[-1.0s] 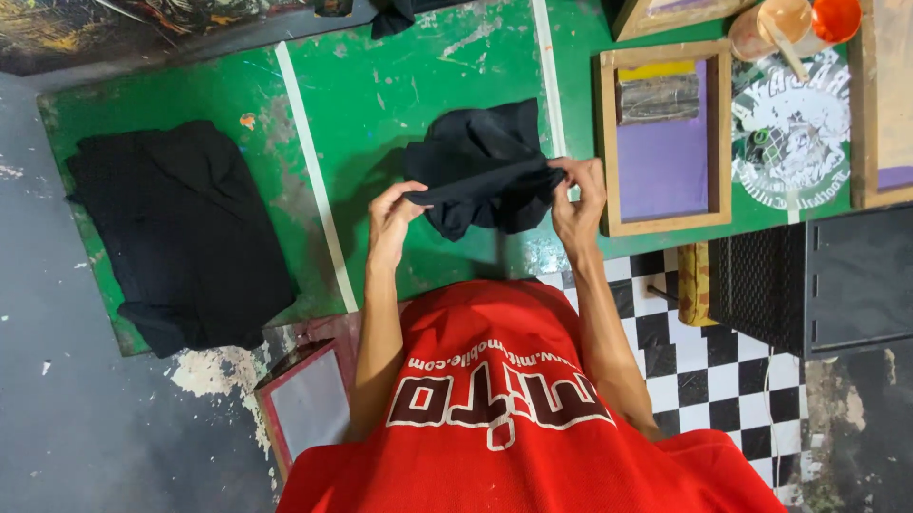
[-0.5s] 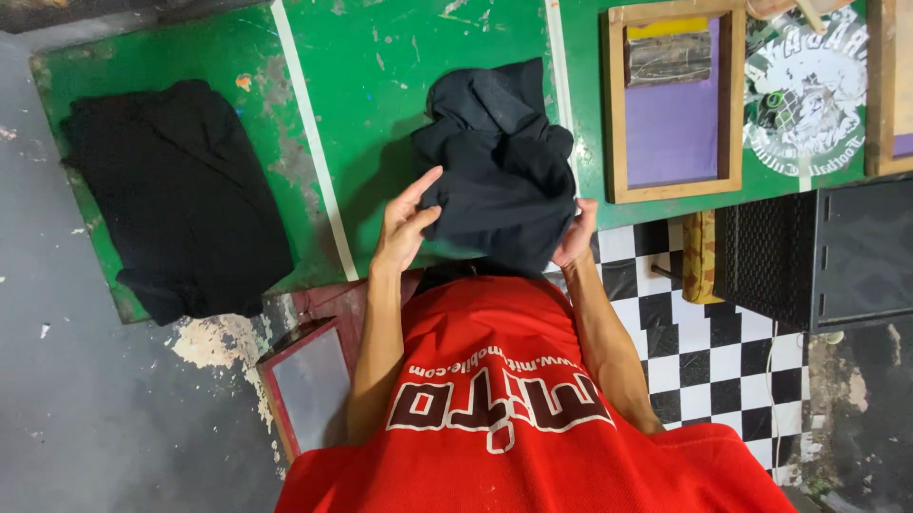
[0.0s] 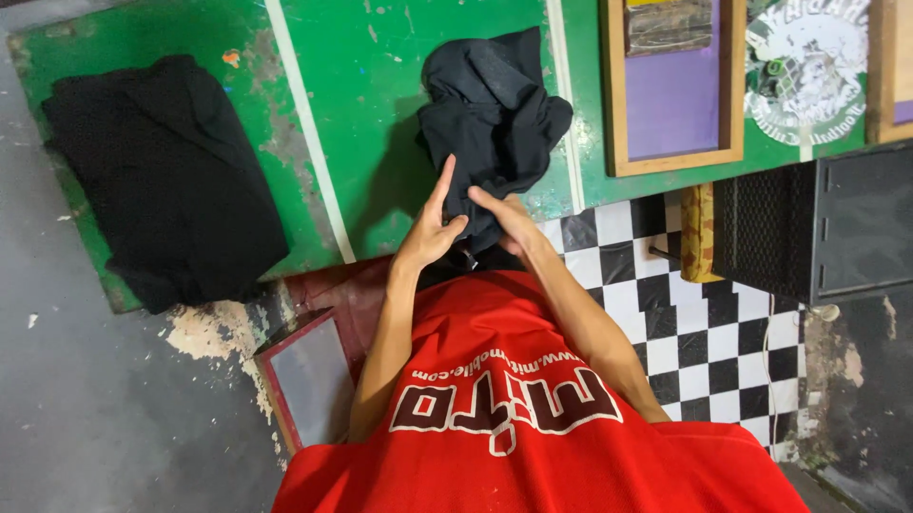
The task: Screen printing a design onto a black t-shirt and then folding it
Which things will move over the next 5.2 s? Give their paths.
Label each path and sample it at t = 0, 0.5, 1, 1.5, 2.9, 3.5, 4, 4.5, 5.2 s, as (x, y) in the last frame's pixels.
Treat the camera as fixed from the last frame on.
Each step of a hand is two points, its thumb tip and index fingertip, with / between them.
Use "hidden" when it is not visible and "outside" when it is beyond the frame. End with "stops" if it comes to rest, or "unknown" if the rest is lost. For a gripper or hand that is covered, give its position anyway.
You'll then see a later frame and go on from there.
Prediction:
black t-shirt: (488, 137) (493, 119) (502, 117) (498, 105) (482, 84) (480, 73) (483, 76) (479, 80) (493, 106)
left hand: (462, 218)/(449, 156) (462, 209)/(446, 166) (447, 175)/(424, 140) (496, 166)/(483, 151) (439, 108)/(447, 99) (433, 81)/(437, 83) (421, 78)/(440, 57) (473, 144)/(467, 145) (512, 165)/(498, 150)
right hand: (452, 189)/(463, 194) (493, 154)/(524, 139) (551, 134)/(553, 137) (529, 155)/(543, 136) (448, 105)/(450, 94) (460, 43)/(454, 29) (494, 31)/(518, 31) (500, 96)/(503, 85) (508, 168)/(501, 165)

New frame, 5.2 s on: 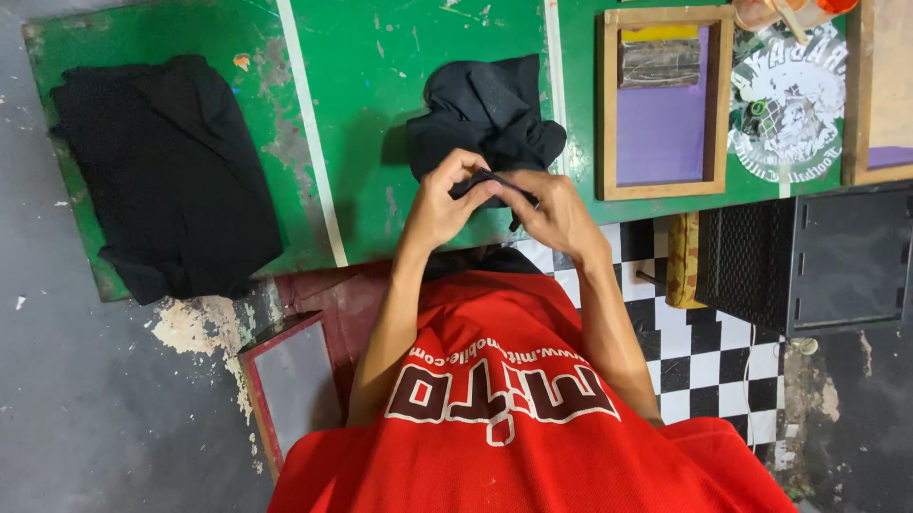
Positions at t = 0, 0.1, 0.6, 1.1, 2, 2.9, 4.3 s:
black t-shirt: (485, 131) (484, 134) (498, 137) (494, 127) (489, 134) (489, 147) (479, 267)
left hand: (500, 186)/(487, 171) (501, 188)/(491, 168) (483, 184)/(485, 176) (491, 185)/(493, 166) (474, 198)/(471, 191) (456, 231)/(459, 186) (409, 259)/(406, 246)
right hand: (496, 189)/(490, 185) (504, 184)/(492, 177) (581, 154)/(571, 147) (514, 196)/(517, 149) (516, 183)/(512, 182) (498, 163)/(495, 140) (556, 258)/(554, 252)

